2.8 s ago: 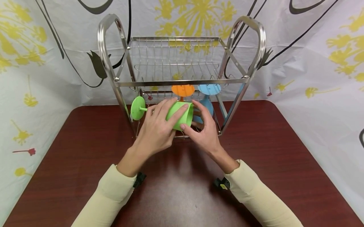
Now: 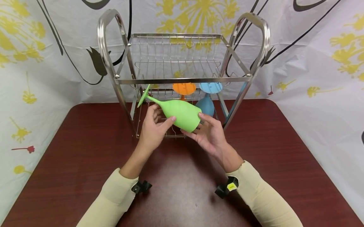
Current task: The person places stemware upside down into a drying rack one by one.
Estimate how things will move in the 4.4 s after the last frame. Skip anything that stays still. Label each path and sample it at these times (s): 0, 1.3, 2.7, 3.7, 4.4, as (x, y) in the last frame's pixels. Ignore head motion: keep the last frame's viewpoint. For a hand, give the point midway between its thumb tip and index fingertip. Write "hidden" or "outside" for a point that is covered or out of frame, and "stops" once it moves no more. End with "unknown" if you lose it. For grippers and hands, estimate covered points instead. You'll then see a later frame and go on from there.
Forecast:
green plastic wine glass: (173, 110) (171, 114) (166, 114) (163, 115) (162, 112)
right hand: (200, 111) (195, 115) (199, 112) (221, 106) (235, 105)

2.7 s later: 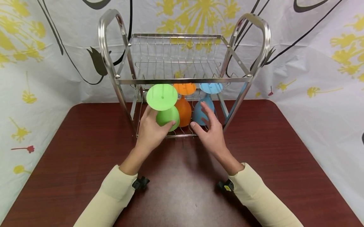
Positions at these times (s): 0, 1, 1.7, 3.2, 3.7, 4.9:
green plastic wine glass: (167, 114) (163, 115) (162, 112) (159, 109) stops
left hand: (173, 111) (167, 111) (166, 110) (164, 107) stops
right hand: (200, 112) (222, 106) (235, 105) (240, 102) stops

